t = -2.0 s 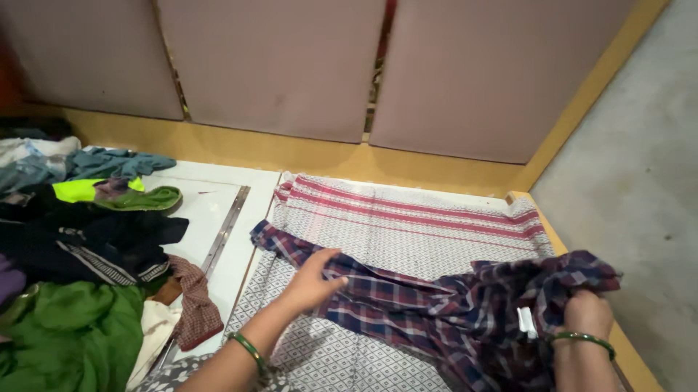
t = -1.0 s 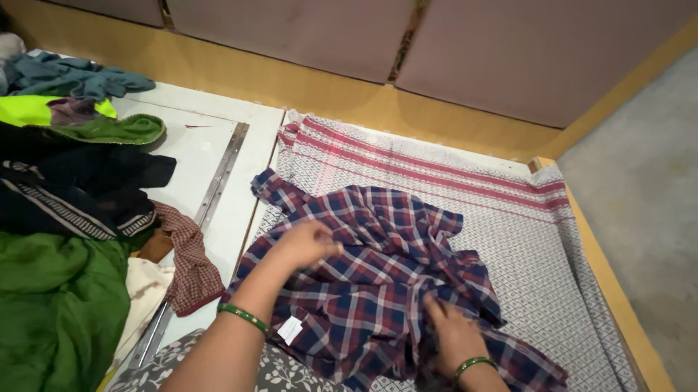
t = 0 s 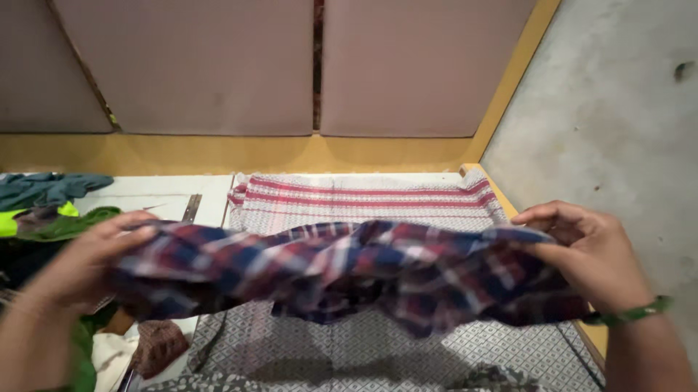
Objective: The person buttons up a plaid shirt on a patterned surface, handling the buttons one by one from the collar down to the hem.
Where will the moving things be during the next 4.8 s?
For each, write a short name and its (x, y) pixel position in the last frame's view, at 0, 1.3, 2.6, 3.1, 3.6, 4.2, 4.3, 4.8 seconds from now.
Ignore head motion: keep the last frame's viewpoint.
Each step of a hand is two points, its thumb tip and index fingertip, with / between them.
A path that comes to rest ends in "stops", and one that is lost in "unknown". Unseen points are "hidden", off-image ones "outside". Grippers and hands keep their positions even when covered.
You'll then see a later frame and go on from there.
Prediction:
navy and red plaid shirt: (349, 270) (333, 277) (370, 184) (363, 234) (374, 273) (370, 228) (366, 244) (355, 259)
left hand: (146, 232)/(155, 227) (320, 321)/(321, 301) (254, 36)/(271, 24) (238, 176)/(239, 157) (252, 239)/(248, 243) (352, 235)/(346, 220) (357, 276)/(354, 257) (344, 324)/(350, 326)
right hand: (523, 247)/(516, 226) (419, 309)/(413, 304) (526, 66)/(530, 53) (475, 160)/(481, 148) (511, 258)/(510, 255) (413, 234)/(421, 227) (394, 274)/(398, 263) (383, 328)/(391, 317)

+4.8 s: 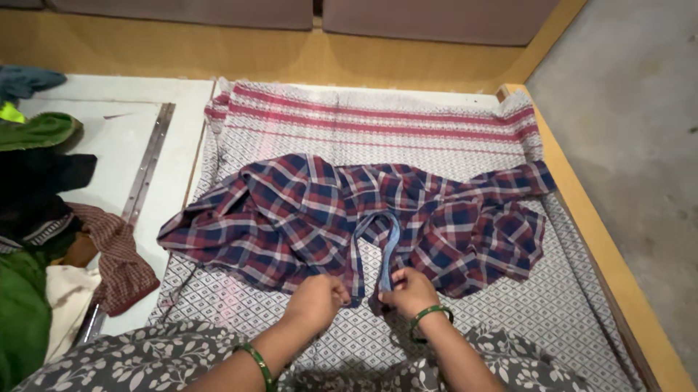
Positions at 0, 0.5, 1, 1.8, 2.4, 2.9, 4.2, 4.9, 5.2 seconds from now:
navy and red plaid shirt: (354, 212) (356, 220) (359, 219) (366, 221) (354, 226) stops
left hand: (335, 297)/(342, 297) (362, 297)/(363, 292) (365, 303)/(362, 298) (363, 290)/(362, 289) (361, 288)/(361, 291) (357, 290)/(357, 292) (358, 291)/(355, 288) (355, 286)/(351, 270) (356, 288)/(348, 268)
right hand: (382, 298)/(393, 284) (375, 311)/(384, 296) (381, 305)/(390, 293) (389, 292)/(405, 290) (370, 289)/(389, 282) (368, 293)/(382, 283) (354, 300)/(366, 284) (367, 291)/(378, 282) (363, 295)/(375, 282)

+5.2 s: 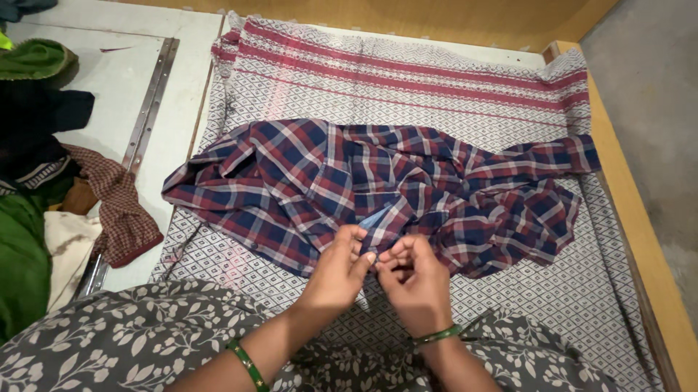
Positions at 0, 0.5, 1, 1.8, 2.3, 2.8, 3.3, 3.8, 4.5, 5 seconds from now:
navy and red plaid shirt: (374, 194) (377, 194) (378, 192) (380, 192) (379, 192) (382, 191) (400, 192) (414, 193) hidden hidden
left hand: (371, 256)/(364, 234) (369, 263)/(365, 235) (371, 257)/(371, 228) (373, 264)/(371, 241) (369, 259)/(369, 238) (362, 243)/(365, 234) (339, 235)/(358, 200) (344, 170)/(337, 167) unknown
right hand: (379, 265)/(393, 252) (381, 264)/(391, 258) (382, 265)/(393, 250) (383, 266)/(393, 255) (381, 268)/(388, 251) (406, 265)/(405, 252) (454, 251)/(455, 212) (451, 245)/(459, 218) unknown

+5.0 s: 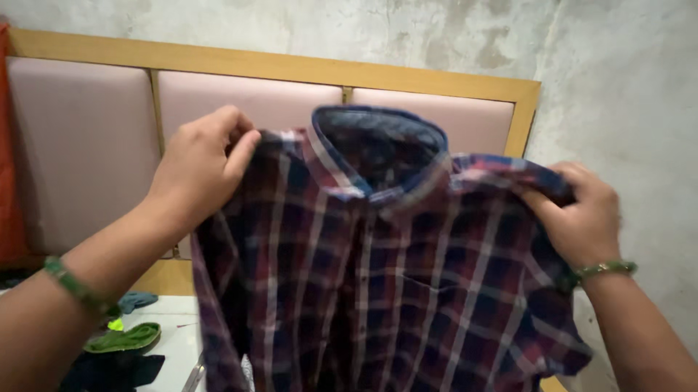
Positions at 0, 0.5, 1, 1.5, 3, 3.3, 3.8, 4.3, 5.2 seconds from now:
navy and red plaid shirt: (376, 278) outside outside outside outside outside outside outside outside
left hand: (259, 133)/(250, 131) (292, 316)/(287, 317) outside outside outside outside outside outside outside
right hand: (521, 193)/(540, 183) (493, 339)/(504, 344) outside outside outside outside outside outside outside

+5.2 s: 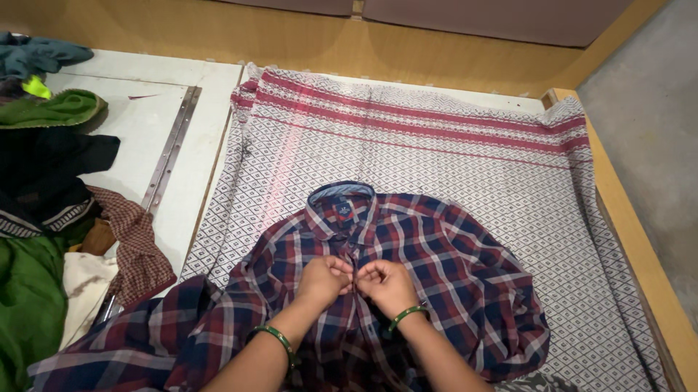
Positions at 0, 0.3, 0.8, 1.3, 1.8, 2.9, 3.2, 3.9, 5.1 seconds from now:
left hand: (348, 277)/(349, 272) (354, 273)/(349, 275) (349, 273)/(344, 266) (349, 271)/(345, 266) (349, 274)/(348, 265) (346, 273)/(343, 261) (345, 323)/(347, 319) (356, 326)/(352, 324) (366, 325)/(368, 317)
right hand: (360, 280)/(358, 278) (355, 284)/(359, 279) (351, 285)/(356, 282) (360, 276)/(359, 270) (354, 282)/(361, 276) (364, 295)/(369, 287) (357, 344)/(373, 325) (383, 339)/(384, 328) (377, 329)/(377, 322)

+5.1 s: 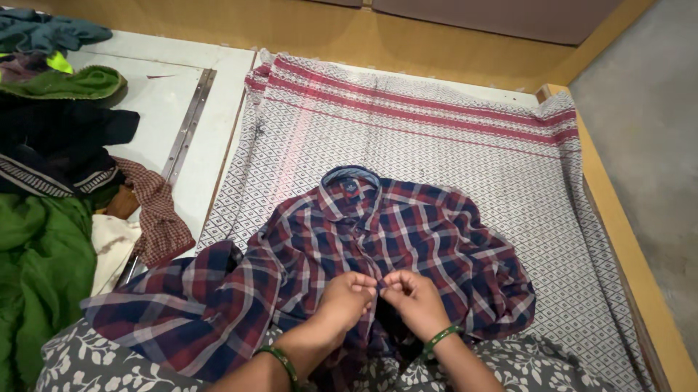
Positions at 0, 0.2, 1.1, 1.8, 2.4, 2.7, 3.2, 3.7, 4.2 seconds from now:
left hand: (373, 290)/(375, 284) (374, 290)/(376, 284) (375, 286)/(376, 280) (375, 276)/(372, 273) (376, 273)/(374, 268) (375, 271)/(372, 267) (371, 256)/(367, 245) (380, 263)/(377, 234) (394, 299)/(388, 291)
right hand: (384, 292)/(384, 286) (387, 291)/(384, 284) (391, 288)/(386, 287) (380, 290)/(384, 284) (390, 277)/(384, 280) (386, 288)/(388, 274) (392, 294)/(399, 285) (408, 287)/(412, 280) (406, 291)/(405, 284)

